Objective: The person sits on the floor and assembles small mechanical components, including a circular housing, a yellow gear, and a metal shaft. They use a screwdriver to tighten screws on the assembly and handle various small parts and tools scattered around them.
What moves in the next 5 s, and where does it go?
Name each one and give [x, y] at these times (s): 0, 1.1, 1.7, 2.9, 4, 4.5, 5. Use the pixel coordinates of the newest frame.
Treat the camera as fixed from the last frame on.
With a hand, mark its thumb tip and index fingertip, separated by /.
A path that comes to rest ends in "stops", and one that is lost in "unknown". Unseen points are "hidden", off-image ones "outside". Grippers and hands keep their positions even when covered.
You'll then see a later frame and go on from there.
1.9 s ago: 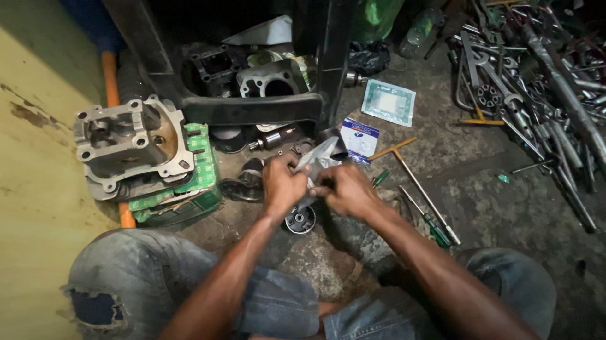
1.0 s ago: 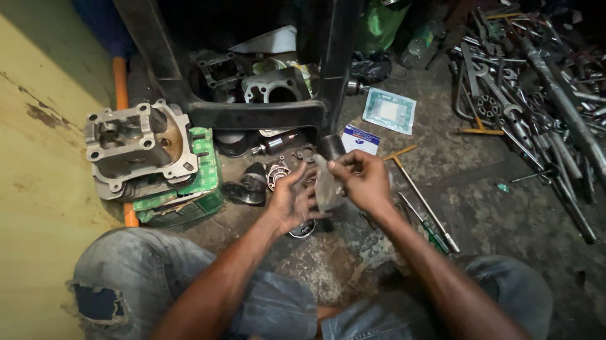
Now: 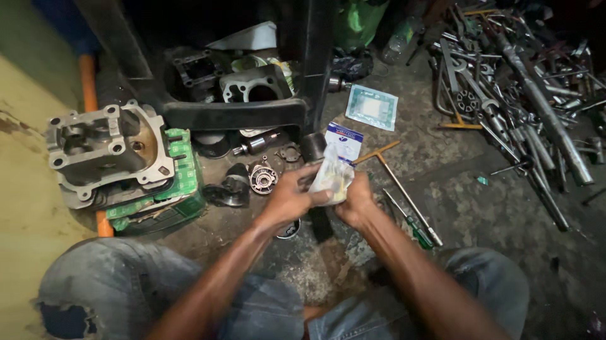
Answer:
clear plastic parts bag: [331, 178] [315, 175] [301, 176] [323, 208] [326, 213] [337, 221] [337, 221]
yellow gear-like ring plate: hidden [333, 199] [344, 186] [339, 187] [325, 205] [323, 211] [323, 211]
left hand: [330, 195]/[326, 164] [295, 160]/[307, 163] [279, 172]/[290, 153] [315, 204]/[318, 187] [304, 231]/[309, 201] [305, 230]/[303, 221] [308, 227]/[302, 217]
right hand: [347, 168]/[326, 163] [335, 167]/[313, 165] [340, 160]/[333, 165] [332, 162]/[326, 167] [330, 188]/[325, 188] [330, 186]/[320, 179] [339, 180]/[338, 176]

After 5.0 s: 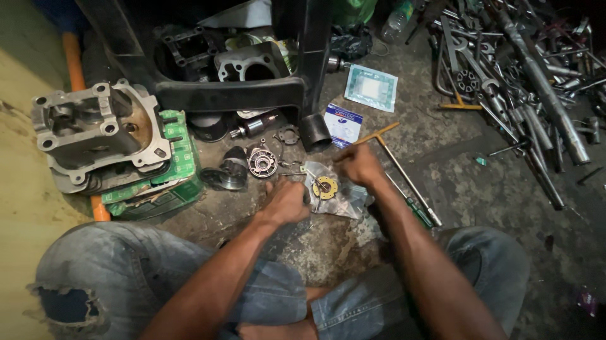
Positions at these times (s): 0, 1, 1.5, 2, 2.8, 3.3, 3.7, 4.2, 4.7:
left hand: [307, 210]/[300, 201] [306, 225]/[313, 214] [310, 230]/[311, 215] [304, 229]/[308, 224] [298, 154]/[301, 149] [303, 161]/[305, 153] [300, 159]/[303, 153] [301, 155]/[309, 158] [301, 164]/[305, 167]
right hand: [338, 163]/[337, 159] [326, 180]/[324, 172] [321, 185]/[315, 178] [323, 175]/[322, 167] [309, 163]/[309, 154] [314, 163]/[311, 156] [307, 162]/[307, 153] [312, 163]/[311, 152] [316, 172]/[312, 161]

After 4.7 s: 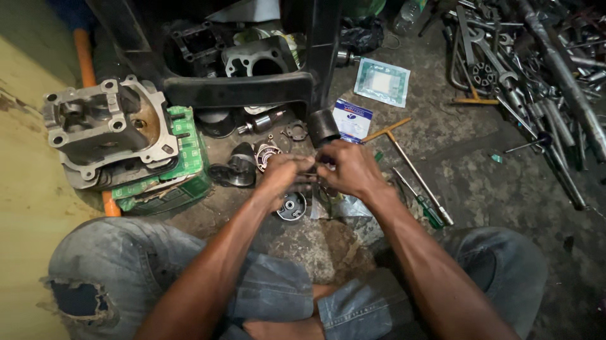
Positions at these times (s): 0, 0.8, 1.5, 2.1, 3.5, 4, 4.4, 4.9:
left hand: [310, 160]/[313, 163] [305, 152]/[308, 156] [309, 158]/[313, 161] [311, 162]/[314, 164] [312, 162]/[315, 153] [315, 163]/[319, 156] [320, 171]/[322, 162] [318, 170]/[316, 171]
right hand: [324, 168]/[320, 157] [340, 190]/[344, 186] [338, 190]/[327, 183] [340, 179]/[335, 169] [328, 167]/[321, 149] [327, 163]/[325, 150] [326, 163]/[326, 154] [324, 171]/[320, 164]

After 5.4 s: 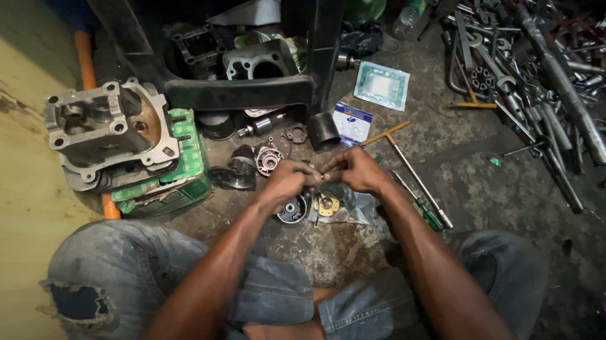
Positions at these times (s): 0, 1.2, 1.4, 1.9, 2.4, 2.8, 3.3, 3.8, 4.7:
yellow gear-like ring plate: [327, 204] [327, 204] [327, 204] [327, 204] [327, 204] [327, 204] [324, 203] [349, 190] [366, 199]
small carbon brush with wire and terminal: [322, 178] [315, 170] [314, 169] [311, 167] [317, 173] [311, 171] stops
left hand: [316, 180]/[320, 178] [308, 167]/[307, 142] [306, 165]/[305, 142] [301, 163]/[297, 141] [321, 172]/[324, 156] [315, 169]/[315, 161] [312, 173]/[310, 167] [312, 182]/[312, 173] [312, 162]/[310, 167]
right hand: [329, 178]/[325, 174] [322, 178]/[322, 175] [321, 177]/[318, 173] [318, 177]/[314, 176] [326, 181]/[324, 174] [336, 187]/[339, 183] [331, 203]/[337, 194] [353, 179]/[354, 173] [327, 179]/[338, 181]

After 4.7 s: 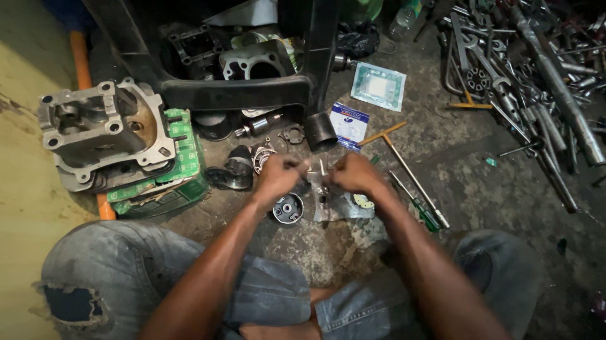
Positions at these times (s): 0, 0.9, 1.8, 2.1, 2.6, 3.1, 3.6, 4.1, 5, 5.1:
small carbon brush with wire and terminal: [309, 170] [293, 152] [313, 162] [308, 165] [310, 166] [313, 162] [311, 165] [310, 160] [312, 161] [320, 155]
left hand: [309, 162]/[307, 168] [295, 155]/[289, 149] [310, 171]/[306, 164] [306, 172]/[303, 165] [306, 170]/[306, 159] [305, 162]/[311, 158] [304, 165]/[306, 159] [306, 163]/[309, 156] [301, 160]/[308, 157] [288, 166]/[292, 162]
right hand: [325, 179]/[335, 181] [305, 157]/[321, 157] [327, 157]/[322, 154] [316, 166]/[309, 160] [316, 169]/[311, 154] [325, 164]/[317, 142] [315, 172]/[307, 157] [313, 157]/[311, 150] [315, 157]/[314, 155] [317, 153]/[318, 153]

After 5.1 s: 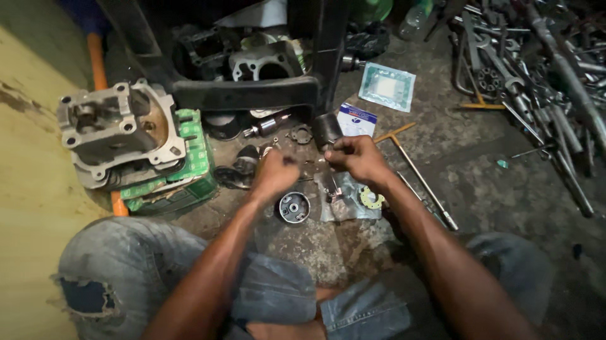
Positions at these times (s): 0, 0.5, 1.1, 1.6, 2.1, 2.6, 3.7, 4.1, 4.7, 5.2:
round metal housing cap: [294, 208] [301, 192] [294, 157] [304, 161] [306, 163] [296, 156] [276, 146] [283, 154] [277, 154] [277, 153]
small carbon brush with wire and terminal: [328, 156] [330, 154] [315, 159] [315, 156] hidden hidden hidden hidden hidden hidden
left hand: [296, 166]/[300, 162] [290, 186]/[286, 181] [299, 164]/[293, 148] [311, 167]/[304, 154] [309, 169]/[308, 153] [303, 156]/[310, 155] [274, 138]/[283, 138] [289, 148]/[294, 143] [272, 144]/[287, 140] [273, 145]/[288, 140]
right hand: [324, 154]/[325, 154] [330, 153]/[332, 153] [320, 156]/[320, 149] [322, 169]/[319, 157] [315, 160]/[319, 142] [321, 161]/[316, 156] [339, 196]/[328, 183] [331, 194]/[331, 188] [342, 173]/[340, 171] [343, 191]/[334, 187]

